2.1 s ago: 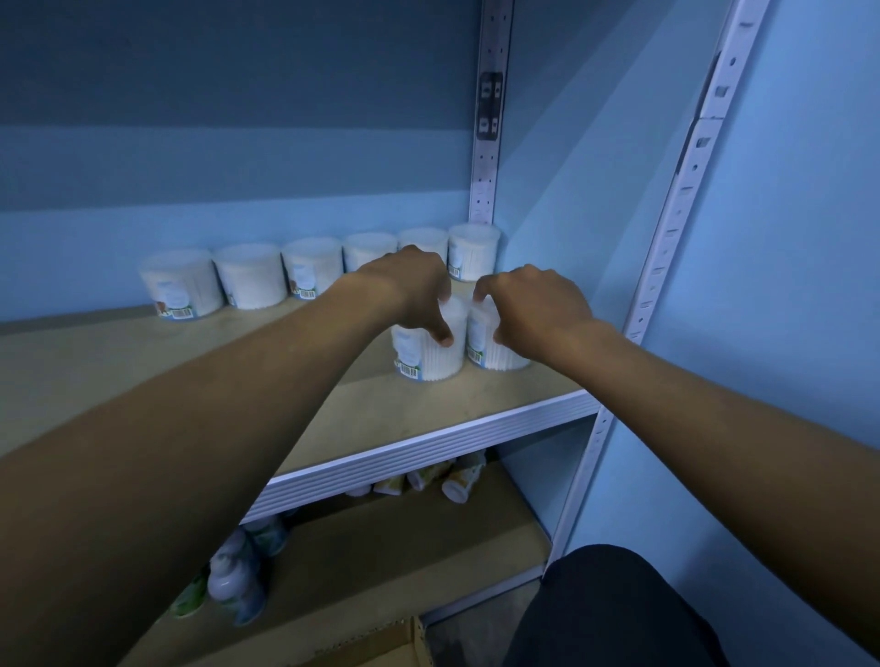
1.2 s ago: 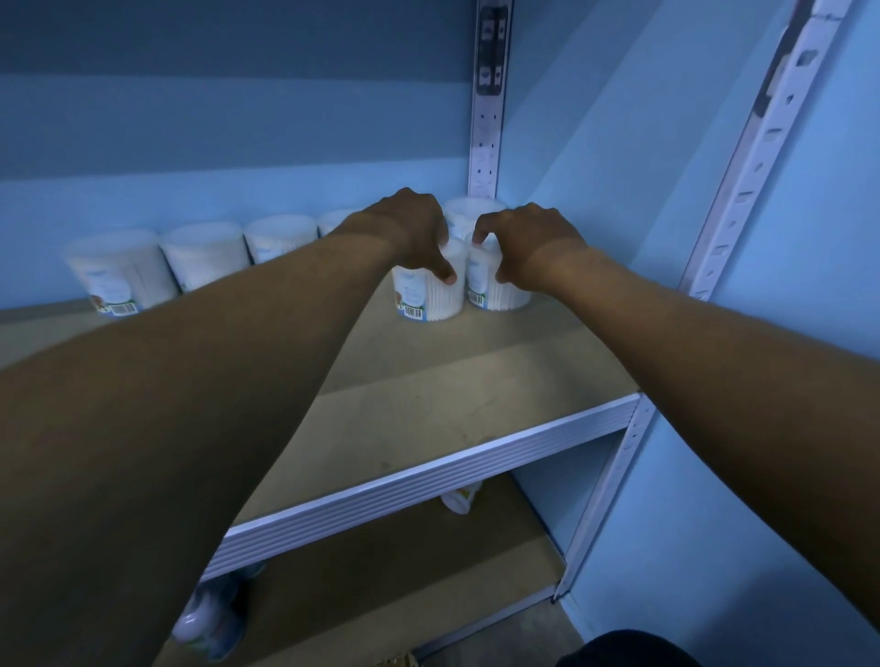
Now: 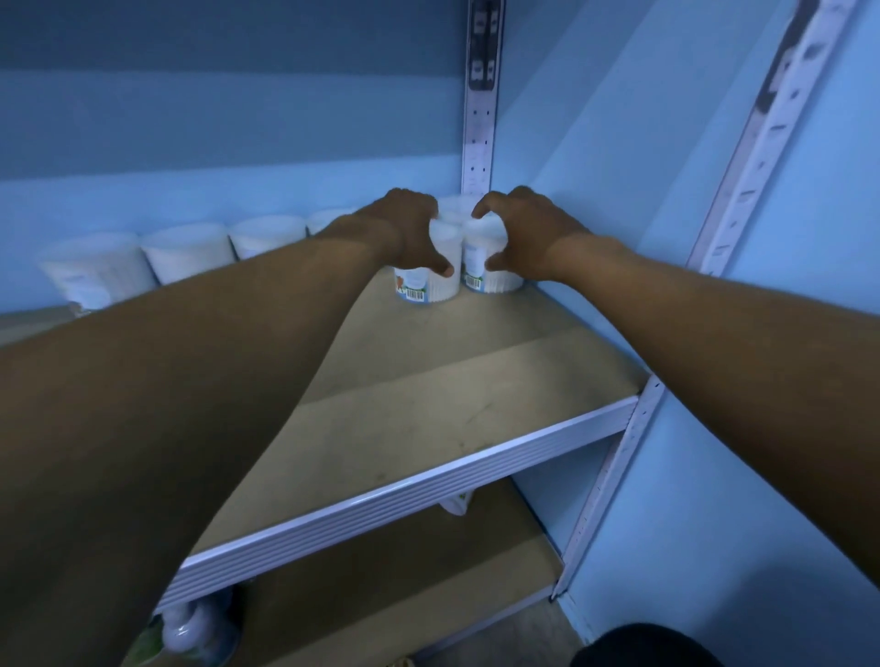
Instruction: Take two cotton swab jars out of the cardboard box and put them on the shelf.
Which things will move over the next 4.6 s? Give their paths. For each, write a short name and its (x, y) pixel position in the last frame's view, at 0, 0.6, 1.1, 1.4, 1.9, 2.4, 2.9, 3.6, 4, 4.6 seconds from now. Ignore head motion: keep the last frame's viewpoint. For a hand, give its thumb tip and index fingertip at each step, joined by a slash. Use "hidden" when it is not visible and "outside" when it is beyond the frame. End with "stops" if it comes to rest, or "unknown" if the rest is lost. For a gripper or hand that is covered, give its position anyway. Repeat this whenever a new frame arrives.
left hand: (453, 268)/(435, 217) (382, 356)/(377, 275) (306, 633)/(322, 501) outside/(329, 604) outside outside outside outside outside outside
right hand: (487, 264)/(479, 217) (477, 347)/(466, 274) (414, 597)/(387, 505) outside/(363, 593) outside outside outside outside outside outside

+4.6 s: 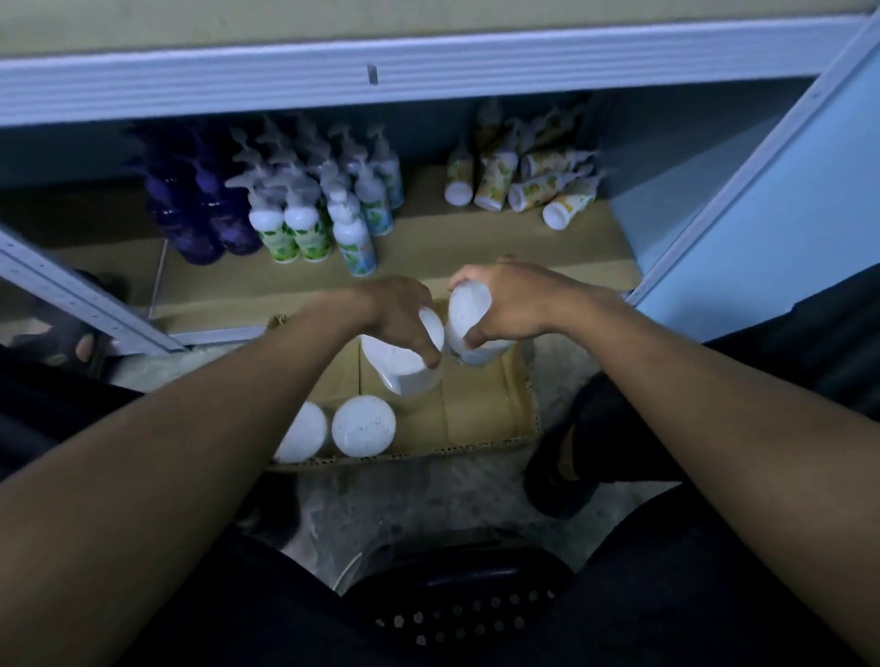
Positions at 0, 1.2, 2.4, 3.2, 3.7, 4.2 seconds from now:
white cotton swab jar: (404, 353) outside outside outside outside outside
white cotton swab jar: (476, 326) outside outside outside outside outside
left hand: (441, 362)/(431, 316) outside outside outside outside outside
right hand: (465, 341)/(452, 281) outside outside outside outside outside

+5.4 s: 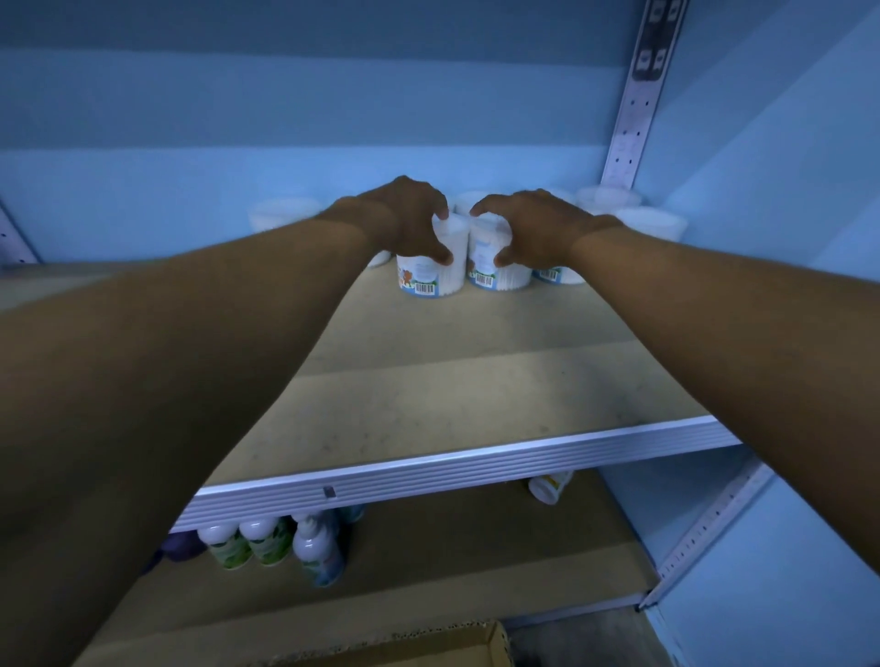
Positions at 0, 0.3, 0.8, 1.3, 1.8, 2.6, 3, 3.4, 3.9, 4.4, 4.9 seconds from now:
left hand: (451, 254)/(446, 211) (439, 264)/(431, 210) (408, 291)/(393, 220) (334, 468)/(315, 413) outside/(245, 620) outside outside outside outside outside outside
right hand: (494, 261)/(475, 211) (501, 271)/(488, 210) (508, 283)/(496, 207) (423, 457)/(417, 397) outside/(328, 613) outside outside outside outside outside outside

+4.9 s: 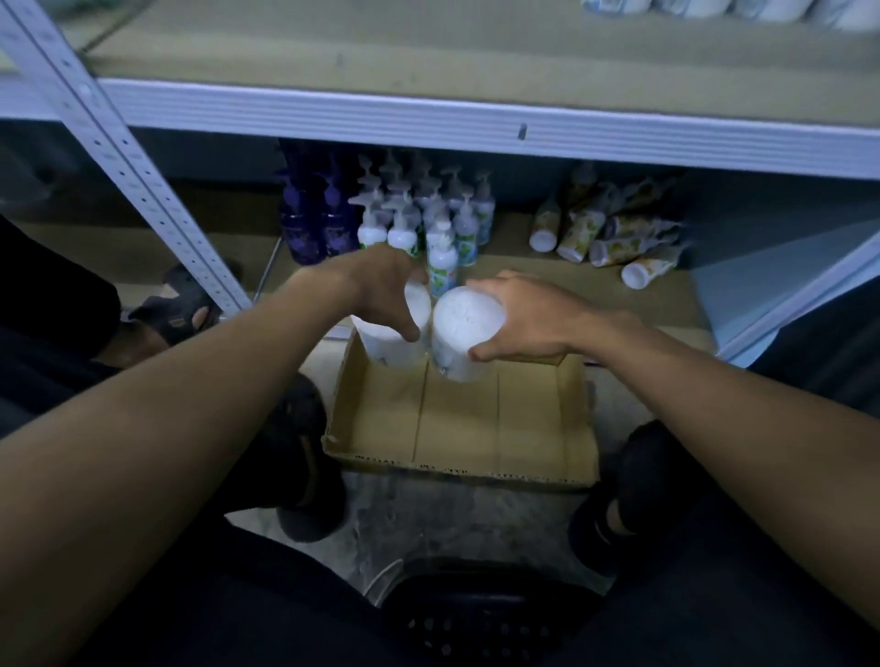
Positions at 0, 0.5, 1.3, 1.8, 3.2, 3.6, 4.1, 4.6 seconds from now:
white cotton swab jar: (393, 327) (422, 159) outside (473, 1) outside outside outside outside
white cotton swab jar: (465, 331) (540, 165) outside (588, 8) outside outside outside outside
left hand: (419, 336)/(423, 277) (467, 162)/(469, 106) outside outside outside outside outside outside
right hand: (468, 354)/(467, 282) (546, 183)/(549, 118) outside outside outside outside outside outside

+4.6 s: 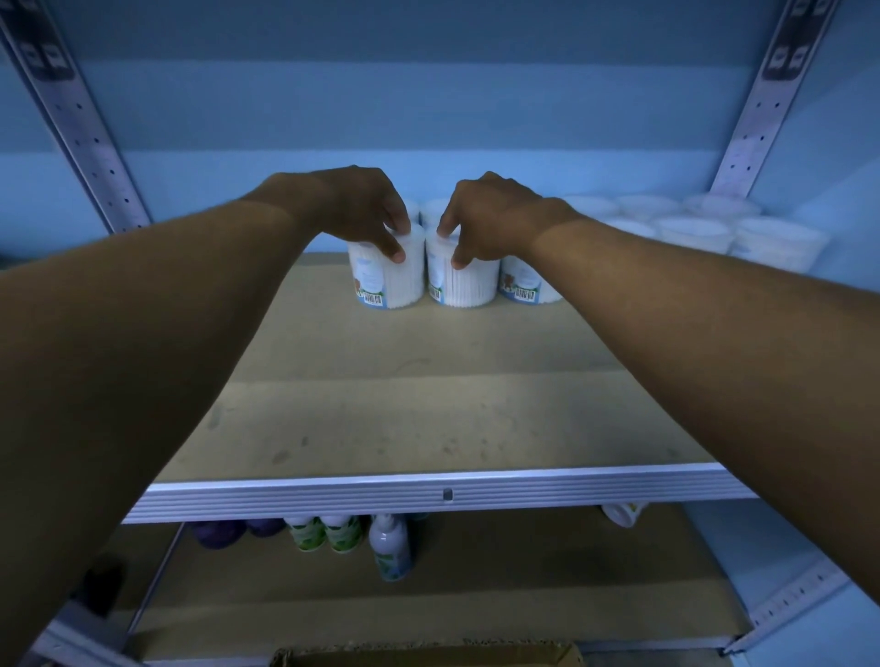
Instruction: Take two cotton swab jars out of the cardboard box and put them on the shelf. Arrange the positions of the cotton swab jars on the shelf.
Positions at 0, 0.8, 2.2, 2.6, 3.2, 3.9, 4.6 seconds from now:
white cotton swab jar: (693, 237) (693, 237) (693, 237) (693, 237) (686, 265) (690, 270) (736, 305)
white cotton swab jar: (777, 246) (777, 246) (777, 246) (777, 246) (766, 267) (778, 276) (848, 315)
white cotton swab jar: (386, 267) (391, 247) stops
white cotton swab jar: (462, 267) (471, 241) stops
left hand: (402, 254)/(404, 231) (407, 258)/(402, 231) (744, 297)/(735, 236) (734, 269)/(735, 212) (726, 263)/(712, 212) (734, 269)/(718, 220) (770, 303)/(773, 242)
right hand: (450, 261)/(444, 220) (488, 281)/(470, 226) (773, 305)/(771, 248) (779, 268)/(782, 209) (739, 256)/(750, 198) (745, 267)/(741, 222) (815, 284)/(797, 247)

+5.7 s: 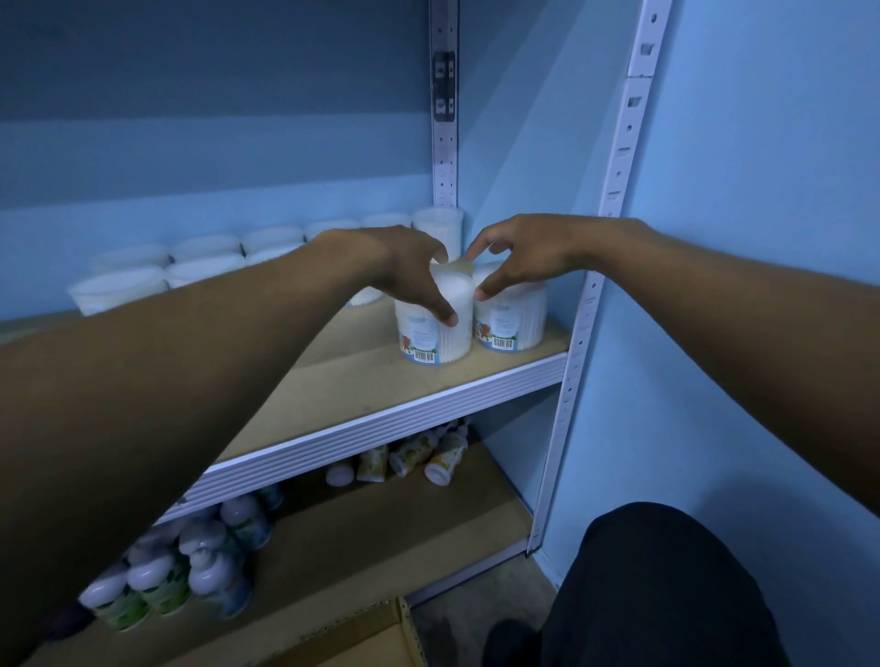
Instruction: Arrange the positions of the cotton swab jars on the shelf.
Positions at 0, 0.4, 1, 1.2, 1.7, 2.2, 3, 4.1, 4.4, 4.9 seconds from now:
white cotton swab jar: (435, 318) (435, 320) (436, 323) (436, 323) (441, 330) stops
left hand: (459, 316)/(444, 256) (460, 310)/(420, 295) (473, 312)/(443, 260) (459, 316)/(462, 268) (485, 317)/(445, 282) (481, 320)/(438, 287) (472, 317)/(445, 271) (490, 314)/(436, 283) (491, 315)/(437, 283) (474, 273)/(422, 277)
right hand: (471, 293)/(466, 260) (477, 295)/(488, 266) (497, 300)/(475, 255) (493, 295)/(479, 254) (518, 303)/(482, 279) (510, 309)/(476, 277) (493, 297)/(475, 262) (516, 303)/(481, 279) (516, 303)/(480, 279) (479, 270)/(469, 257)

